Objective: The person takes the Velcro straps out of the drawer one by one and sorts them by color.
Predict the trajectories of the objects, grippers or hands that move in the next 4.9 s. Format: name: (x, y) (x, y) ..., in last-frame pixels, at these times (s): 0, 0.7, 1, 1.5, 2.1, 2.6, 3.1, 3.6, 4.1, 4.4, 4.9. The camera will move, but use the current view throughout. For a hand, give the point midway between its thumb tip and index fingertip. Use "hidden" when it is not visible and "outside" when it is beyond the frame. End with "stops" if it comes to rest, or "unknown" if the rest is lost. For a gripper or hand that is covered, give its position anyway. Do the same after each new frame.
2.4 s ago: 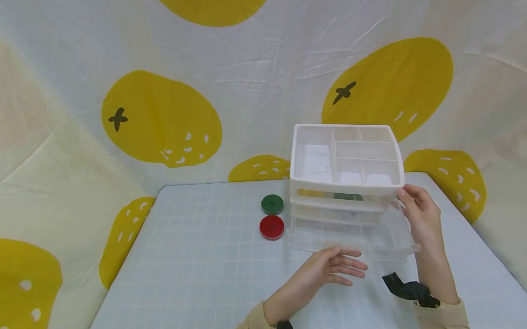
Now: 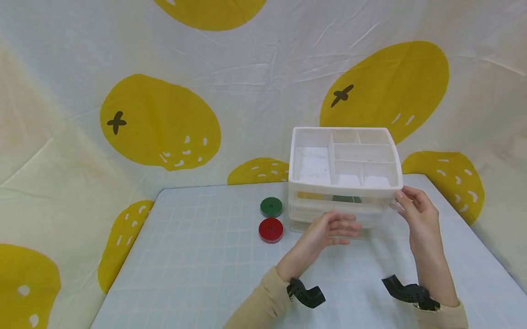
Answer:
clear plastic middle drawer: (337, 216) (337, 216) (337, 216) (337, 216) (337, 216) (337, 216) (337, 216) (337, 216) (338, 220) (338, 224) (339, 231)
left hand: (349, 217) (348, 208) (348, 205) (348, 206) (346, 224) (336, 222) (333, 219) (334, 221) (337, 229) (338, 236) (338, 246)

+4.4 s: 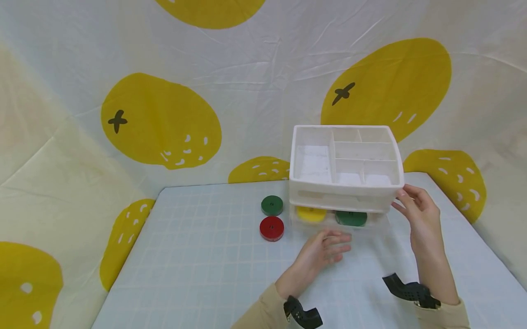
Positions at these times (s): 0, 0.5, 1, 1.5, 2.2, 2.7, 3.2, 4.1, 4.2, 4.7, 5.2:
clear plastic middle drawer: (339, 223) (340, 230) (341, 236) (342, 240) stops
yellow Velcro strap roll: (310, 214) (310, 214) (310, 214) (310, 214) (310, 214) (310, 214) (310, 214) (310, 214) (310, 214) (314, 234) (314, 232)
left hand: (339, 235) (339, 245) (339, 256) (340, 260) (339, 271) (336, 264) (328, 238) (323, 232) (322, 233) (320, 238) (320, 239)

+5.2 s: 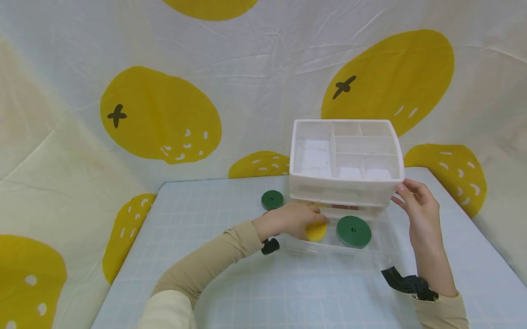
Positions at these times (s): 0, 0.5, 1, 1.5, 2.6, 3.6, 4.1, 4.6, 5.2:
yellow Velcro strap roll: (313, 227) (315, 226) (316, 224) (317, 223) (288, 226) (266, 243) (271, 248) (272, 250) (273, 251)
left hand: (320, 233) (322, 232) (323, 230) (325, 229) (297, 231) (274, 247) (278, 252) (280, 255) (280, 257)

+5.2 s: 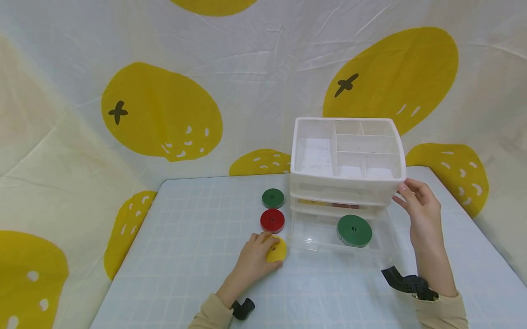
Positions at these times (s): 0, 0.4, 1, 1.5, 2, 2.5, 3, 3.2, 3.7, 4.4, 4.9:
left hand: (280, 255) (278, 254) (275, 244) (282, 231) (303, 225) (331, 224) (349, 229) (356, 230) (362, 235) (363, 244) (361, 244)

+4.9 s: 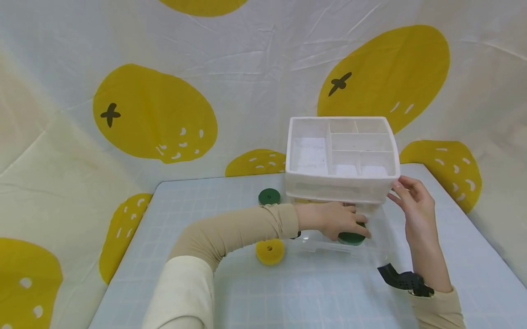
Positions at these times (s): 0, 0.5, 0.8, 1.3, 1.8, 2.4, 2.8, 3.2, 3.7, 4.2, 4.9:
green Velcro strap roll: (351, 231) (348, 229) (345, 226) (336, 224) (327, 224) (312, 222) (295, 217) (277, 213) (261, 209) (254, 204) (248, 197)
left hand: (357, 242) (354, 239) (352, 236) (344, 233) (335, 233) (321, 230) (304, 223) (286, 218) (268, 211) (258, 206) (251, 198)

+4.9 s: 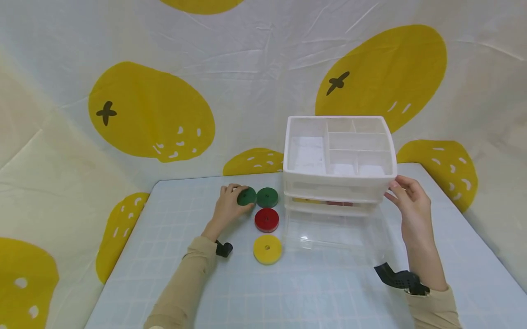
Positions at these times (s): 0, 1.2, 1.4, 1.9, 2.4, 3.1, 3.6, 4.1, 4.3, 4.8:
left hand: (248, 197) (248, 197) (247, 197) (246, 198) (243, 199) (249, 219) (263, 237) (278, 252) (284, 256) (307, 267)

